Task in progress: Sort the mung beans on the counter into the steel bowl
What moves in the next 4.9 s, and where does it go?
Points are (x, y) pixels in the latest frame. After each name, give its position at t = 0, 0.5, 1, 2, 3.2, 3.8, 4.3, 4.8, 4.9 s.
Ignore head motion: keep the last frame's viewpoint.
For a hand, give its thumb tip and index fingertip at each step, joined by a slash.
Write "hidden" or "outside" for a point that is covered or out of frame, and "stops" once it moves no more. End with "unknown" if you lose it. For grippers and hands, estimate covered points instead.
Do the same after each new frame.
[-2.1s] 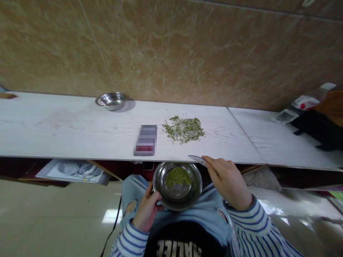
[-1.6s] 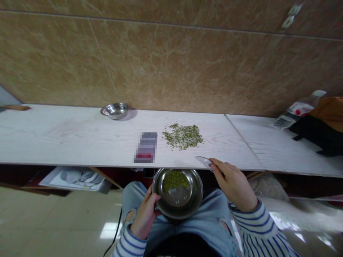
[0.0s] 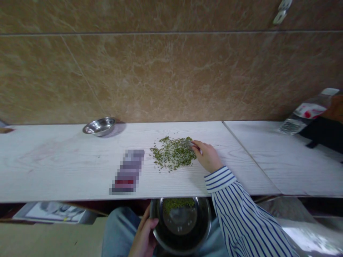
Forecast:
small metal knife: (192, 145) (190, 147) (184, 152) (199, 146) (194, 150) (189, 154) (189, 156) (188, 159) (188, 159)
right hand: (194, 147)/(191, 142) (192, 150)/(188, 145) (188, 154)/(184, 151) (201, 150)/(199, 146) (195, 154)/(192, 150) (191, 157)/(188, 153) (192, 158)/(188, 154) (192, 161)/(188, 158) (192, 161)/(189, 159)

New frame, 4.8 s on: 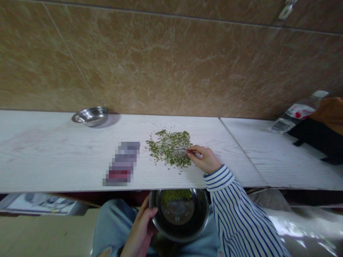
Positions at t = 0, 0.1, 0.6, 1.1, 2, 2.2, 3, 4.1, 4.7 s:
small metal knife: (185, 152) (184, 152) (185, 153) (185, 155) (197, 163) (199, 164) (204, 168) (203, 173) (202, 169)
right hand: (189, 154)/(185, 152) (189, 155)/(185, 153) (189, 155)/(186, 153) (190, 157)/(186, 155) (202, 164)/(198, 162) (204, 166)/(200, 163) (209, 171)/(205, 168) (208, 176)/(204, 171) (208, 173)/(203, 168)

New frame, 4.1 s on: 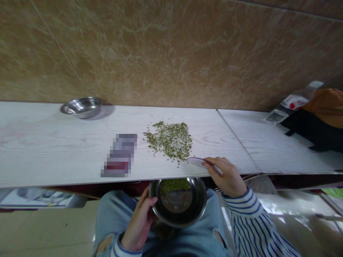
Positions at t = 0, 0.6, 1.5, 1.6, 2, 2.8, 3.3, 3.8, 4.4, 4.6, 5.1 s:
large steel bowl: (177, 201) (177, 201) (176, 201) (176, 201) (176, 201) (175, 200) (173, 200) (172, 200) stops
small metal knife: (201, 162) (201, 159) (197, 161) (196, 161) (194, 160) (189, 159) (184, 157) (180, 157) (179, 157) (176, 159) (170, 162)
left hand: (155, 196)/(155, 183) (155, 196)/(155, 184) (154, 195)/(154, 183) (153, 196)/(154, 184) (154, 195)/(154, 184) (153, 195)/(153, 183) (150, 195)/(152, 182) (149, 195)/(150, 183) (148, 195)/(150, 184) (149, 196)/(151, 184) (147, 198)/(149, 184)
right hand: (207, 165)/(202, 160) (206, 162)/(201, 158) (202, 164)/(198, 159) (202, 164)/(198, 160) (200, 162)/(196, 158) (194, 162)/(190, 158) (190, 159)/(185, 156) (187, 159)/(182, 157) (186, 159)/(182, 156) (182, 160)/(179, 157) (176, 161)/(172, 160)

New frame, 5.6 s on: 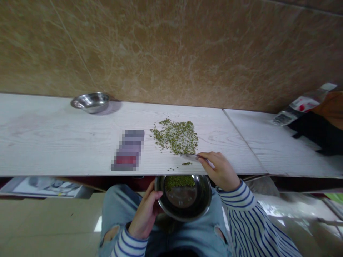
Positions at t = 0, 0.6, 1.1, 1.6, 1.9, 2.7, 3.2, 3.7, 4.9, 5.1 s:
large steel bowl: (183, 197) (181, 197) (176, 199) (175, 198) (180, 197) (181, 197) stops
small metal knife: (194, 157) (181, 164) (175, 175) (183, 164) (184, 152) (185, 141) (186, 146) (184, 150) (194, 157) (193, 158)
left hand: (161, 191)/(161, 179) (160, 192)/(160, 178) (155, 194)/(155, 179) (153, 195)/(154, 180) (158, 192)/(158, 179) (159, 192)/(159, 178) stops
right hand: (200, 160)/(196, 156) (186, 168)/(182, 163) (184, 178)/(179, 173) (190, 168)/(185, 164) (189, 152)/(185, 150) (188, 142)/(185, 140) (190, 147)/(187, 145) (190, 153)/(185, 151) (201, 161)/(196, 158) (200, 162)/(196, 159)

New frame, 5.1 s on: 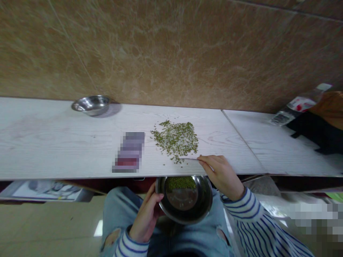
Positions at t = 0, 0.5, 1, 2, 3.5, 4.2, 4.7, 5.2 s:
small metal knife: (194, 158) (191, 159) (191, 160) (189, 161) (177, 173) (181, 162) (182, 146) (182, 148)
right hand: (201, 163)/(196, 160) (198, 162)/(193, 160) (199, 163)/(194, 160) (196, 164)/(192, 162) (186, 175)/(180, 173) (188, 166)/(184, 163) (187, 146)/(183, 145) (189, 151)/(184, 149)

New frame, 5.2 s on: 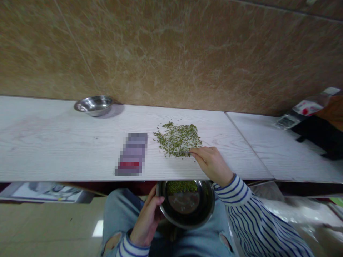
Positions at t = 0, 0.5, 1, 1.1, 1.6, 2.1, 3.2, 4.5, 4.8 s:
large steel bowl: (185, 203) (186, 203) (187, 204) (187, 203) (189, 204) stops
small metal knife: (186, 151) (187, 155) (191, 160) (193, 160) (204, 164) (204, 167) (214, 165) (212, 158) (210, 159)
left hand: (163, 195)/(164, 182) (163, 196)/(163, 183) (164, 196)/(165, 182) (165, 196)/(165, 182) (166, 196)/(166, 182) (166, 197)/(166, 183) (170, 197)/(169, 183) stops
right hand: (194, 155)/(189, 152) (195, 159)/(189, 157) (200, 165)/(194, 162) (202, 166)/(197, 163) (213, 170)/(207, 165) (213, 173)/(207, 169) (223, 171)/(217, 166) (220, 162)/(214, 159) (220, 162)/(214, 160)

